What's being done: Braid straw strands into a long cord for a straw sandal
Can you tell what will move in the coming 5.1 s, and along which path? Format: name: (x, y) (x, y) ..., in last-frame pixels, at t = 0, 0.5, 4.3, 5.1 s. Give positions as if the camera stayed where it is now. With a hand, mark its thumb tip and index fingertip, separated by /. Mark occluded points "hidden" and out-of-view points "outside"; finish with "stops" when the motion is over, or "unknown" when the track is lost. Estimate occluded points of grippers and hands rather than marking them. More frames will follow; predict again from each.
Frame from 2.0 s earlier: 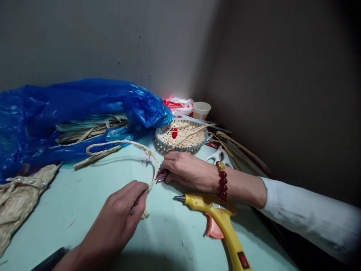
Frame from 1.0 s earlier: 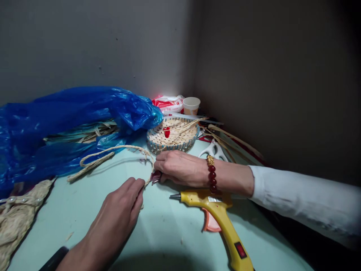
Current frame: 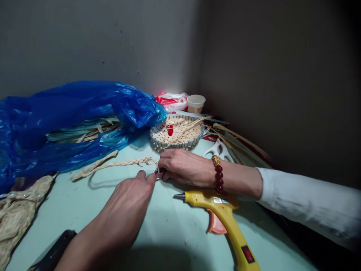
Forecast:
braided straw cord: (146, 160) (146, 160) (116, 197) (127, 197)
pink binder clip: (159, 175) (160, 182) (153, 200) (154, 205)
left hand: (147, 192)/(158, 184) (156, 194)/(148, 208) (166, 219)/(161, 225) (162, 230)/(161, 233)

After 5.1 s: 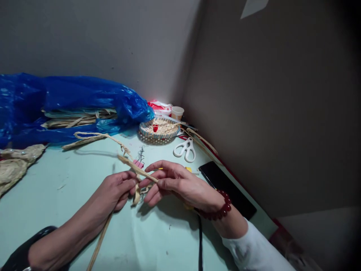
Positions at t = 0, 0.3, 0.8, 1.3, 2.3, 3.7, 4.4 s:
right hand: (157, 184)/(149, 174) (159, 193)/(155, 187) (153, 169)/(144, 164) (151, 179)/(151, 188) (149, 181)/(151, 192) (137, 198)/(131, 200) (130, 185)/(134, 195)

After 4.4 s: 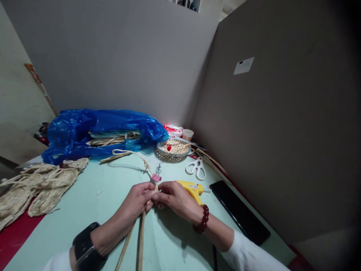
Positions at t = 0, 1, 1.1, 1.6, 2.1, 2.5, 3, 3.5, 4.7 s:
left hand: (163, 192)/(159, 196) (161, 192)/(157, 188) (161, 195)/(158, 191) (152, 192)/(154, 202) (151, 214)/(162, 207) (160, 192)/(160, 198) (162, 191)/(158, 199) (160, 194)/(154, 204) (155, 196)/(152, 209)
right hand: (154, 194)/(156, 203) (160, 194)/(157, 201) (160, 196)/(158, 201) (161, 194)/(160, 200) (160, 192)/(160, 197) (164, 192)/(165, 198) (162, 191)/(161, 202) (166, 198)/(167, 205) (159, 199)/(155, 211)

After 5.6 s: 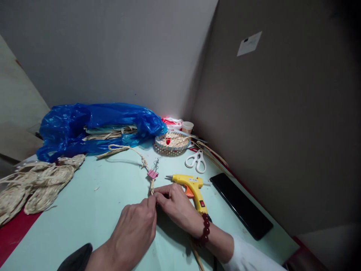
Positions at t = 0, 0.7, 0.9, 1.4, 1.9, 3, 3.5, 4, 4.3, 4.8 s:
left hand: (149, 206)/(155, 212) (160, 190)/(153, 199) (160, 189)/(153, 197) (157, 196)/(149, 200) (156, 193)/(155, 201) (154, 197)/(151, 198) (151, 193)/(147, 202) (147, 209)/(158, 207) (145, 208)/(156, 208) (158, 194)/(156, 199)
right hand: (158, 197)/(167, 205) (158, 196)/(151, 207) (157, 194)/(154, 208) (160, 195)/(163, 205) (156, 212)/(151, 210) (157, 192)/(155, 205) (154, 195)/(155, 206) (156, 194)/(160, 208) (153, 196)/(156, 209) (158, 193)/(155, 209)

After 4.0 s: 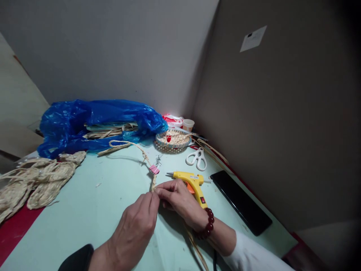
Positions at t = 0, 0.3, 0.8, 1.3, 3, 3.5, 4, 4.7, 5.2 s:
loose straw strand: hidden hidden hidden hidden (197, 181) (197, 181) (197, 181) (203, 190) (214, 203)
loose straw strand: hidden hidden hidden hidden (211, 126) (211, 137) (210, 147) (205, 147) (205, 147)
left hand: (148, 205)/(159, 203) (147, 204)/(157, 204) (159, 190)/(157, 195) (158, 192)/(151, 200) unknown
right hand: (157, 190)/(161, 204) (154, 192)/(158, 205) (159, 190)/(156, 205) (162, 194)/(164, 205) (219, 131)/(217, 133) unknown

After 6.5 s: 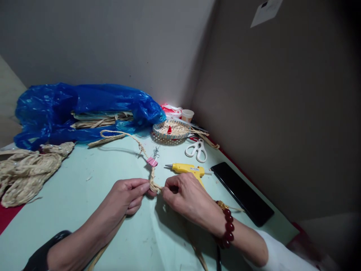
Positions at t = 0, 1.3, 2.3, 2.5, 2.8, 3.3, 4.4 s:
loose straw strand: (217, 203) (154, 190) (193, 243) (193, 243) (190, 241) (184, 238) hidden
left hand: (153, 183)/(154, 195) (155, 183)/(152, 192) (155, 185)/(158, 188) (156, 184)/(159, 187) (157, 184)/(159, 187) (154, 187)/(155, 186) (155, 186)/(154, 191)
right hand: (169, 192)/(177, 202) (154, 206)/(161, 211) (162, 193)/(163, 203) (160, 190)/(162, 201) (159, 191)/(162, 201) (160, 192)/(159, 194) (155, 200)/(151, 204)

